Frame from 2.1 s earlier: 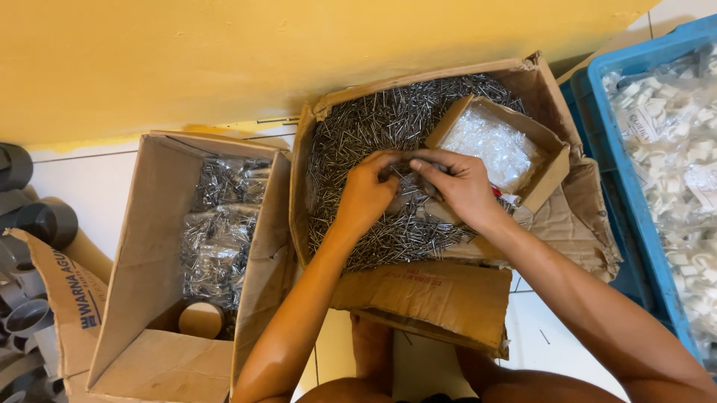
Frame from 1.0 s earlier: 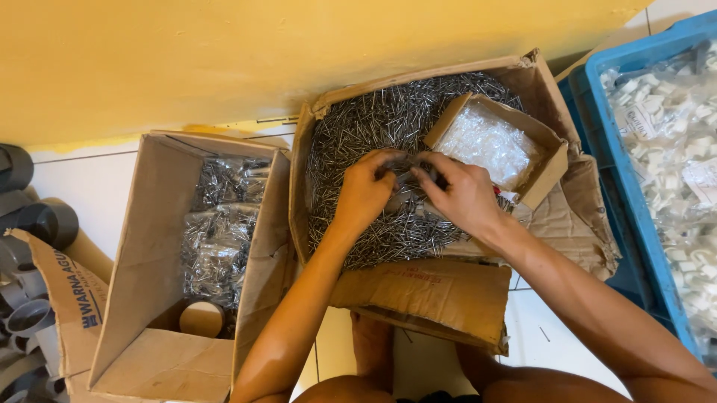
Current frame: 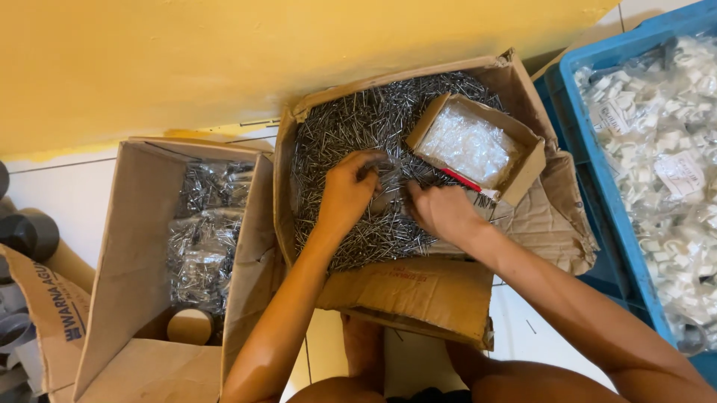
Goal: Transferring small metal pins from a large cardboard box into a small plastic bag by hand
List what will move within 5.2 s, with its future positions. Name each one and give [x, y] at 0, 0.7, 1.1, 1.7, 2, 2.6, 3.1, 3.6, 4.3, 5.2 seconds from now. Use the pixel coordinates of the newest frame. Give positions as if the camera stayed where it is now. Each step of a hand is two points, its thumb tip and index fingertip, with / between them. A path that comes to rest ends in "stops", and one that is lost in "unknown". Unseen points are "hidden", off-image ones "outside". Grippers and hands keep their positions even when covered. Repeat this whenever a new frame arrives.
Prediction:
right hand: [416, 213]/[412, 191] [423, 210]/[416, 195] [409, 189]/[407, 174] [408, 186]/[404, 175] [408, 185]/[407, 178] [414, 207]/[418, 179] [413, 200]/[421, 186] [411, 178]/[415, 168] [404, 178]/[407, 164] [412, 174]/[418, 165]

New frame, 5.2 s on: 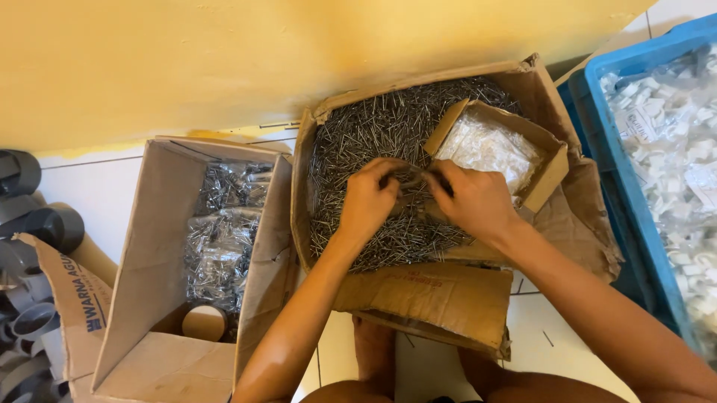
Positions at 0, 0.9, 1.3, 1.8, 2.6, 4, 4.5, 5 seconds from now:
right hand: [430, 178]/[436, 169] [437, 206]/[440, 190] [412, 184]/[410, 168] [428, 216]/[437, 189] [427, 205]/[437, 190] [438, 210]/[439, 189] [433, 195]/[445, 181] [429, 186]/[426, 181]

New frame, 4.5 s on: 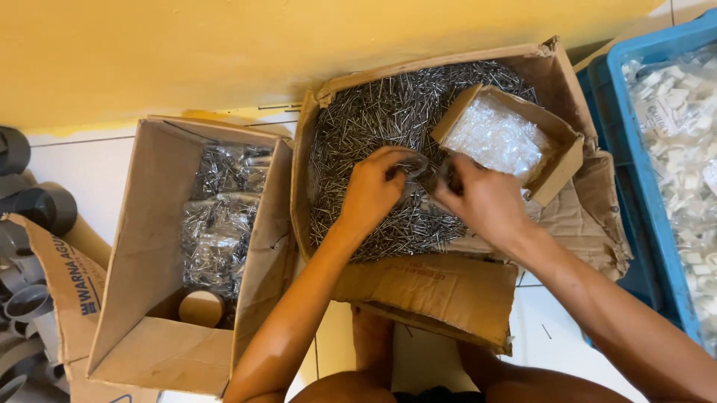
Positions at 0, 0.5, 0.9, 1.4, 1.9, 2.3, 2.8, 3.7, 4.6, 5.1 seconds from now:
left hand: [401, 175]/[418, 159] [400, 175]/[417, 163] [400, 171]/[415, 160] [396, 170]/[414, 157] [401, 175]/[415, 155] [402, 180]/[416, 158] [401, 178]/[418, 154] [402, 167]/[409, 152] [359, 172]/[356, 149] [358, 166]/[356, 155]
right hand: [438, 186]/[452, 171] [436, 177]/[432, 171] [437, 202]/[440, 191] [437, 198]/[439, 181] [447, 164]/[457, 152] [439, 166]/[439, 152] [442, 171]/[435, 161] [422, 243]/[422, 220] [429, 167]/[429, 153] [420, 241]/[409, 231]

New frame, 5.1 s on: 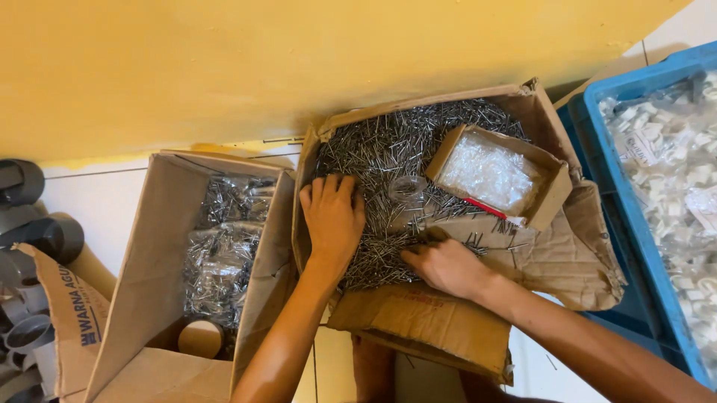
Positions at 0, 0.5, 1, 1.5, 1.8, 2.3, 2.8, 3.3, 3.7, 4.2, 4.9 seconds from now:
left hand: [357, 194]/[355, 184] [361, 176]/[358, 167] [392, 183]/[393, 169] [354, 201]/[355, 189] [358, 185]/[361, 175] [386, 181]/[391, 170] [392, 194]/[396, 180] [392, 193]/[395, 177] [364, 209]/[370, 191] [365, 194]/[367, 185] [363, 198]/[364, 187]
right hand: [418, 267]/[407, 257] [419, 269]/[404, 259] [420, 239]/[415, 227] [440, 197]/[434, 182] [443, 200]/[438, 190] [417, 258]/[413, 244] [426, 260]/[415, 246] [430, 213]/[427, 200] [427, 200]/[429, 187] [437, 207]/[436, 198] [410, 279]/[403, 251]

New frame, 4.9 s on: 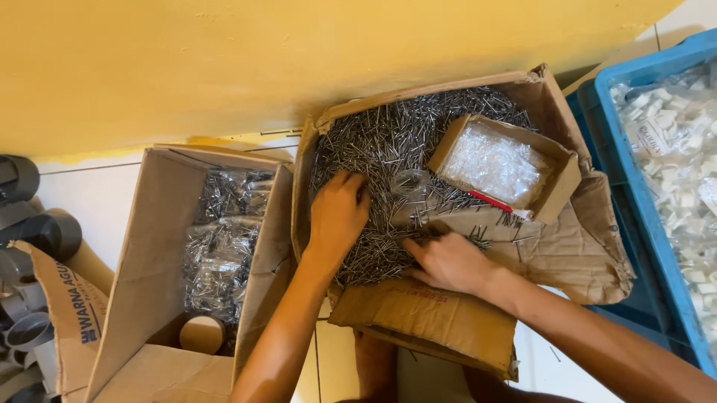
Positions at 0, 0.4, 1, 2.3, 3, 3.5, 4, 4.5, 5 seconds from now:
left hand: [365, 193]/[366, 181] [362, 211]/[368, 195] [373, 205]/[369, 197] [350, 205]/[360, 196] [402, 174]/[405, 166] [416, 176]/[418, 166] [413, 175]/[414, 168] [391, 172]/[391, 162] [354, 215]/[353, 203]
right hand: [413, 275]/[406, 246] [420, 257]/[418, 247] [434, 196]/[436, 174] [436, 218]/[426, 209] [430, 235]/[428, 228] [430, 240]/[430, 234] [428, 238]/[430, 234] [428, 241]/[427, 232] [423, 268]/[412, 254]

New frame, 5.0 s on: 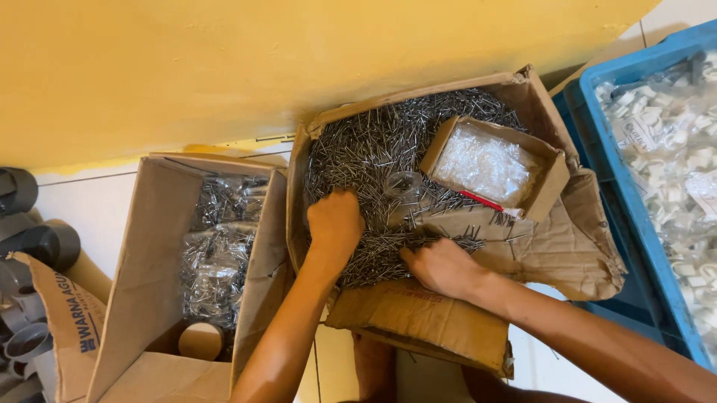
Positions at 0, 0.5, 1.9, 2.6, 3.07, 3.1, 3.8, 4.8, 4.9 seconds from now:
left hand: [349, 219]/[348, 207] [385, 191]/[386, 182] [357, 194]/[351, 174] [384, 181]/[384, 177] [358, 206]/[354, 195] [357, 207]/[355, 196] [358, 195]/[356, 185] [381, 193]/[383, 178] [380, 196]/[381, 180]
right hand: [418, 270]/[407, 256] [423, 262]/[407, 251] [420, 187]/[421, 174] [415, 236]/[413, 226] [415, 242]/[413, 233] [414, 243]/[412, 233] [419, 264]/[411, 249] [418, 238]/[415, 229] [423, 219]/[419, 209]

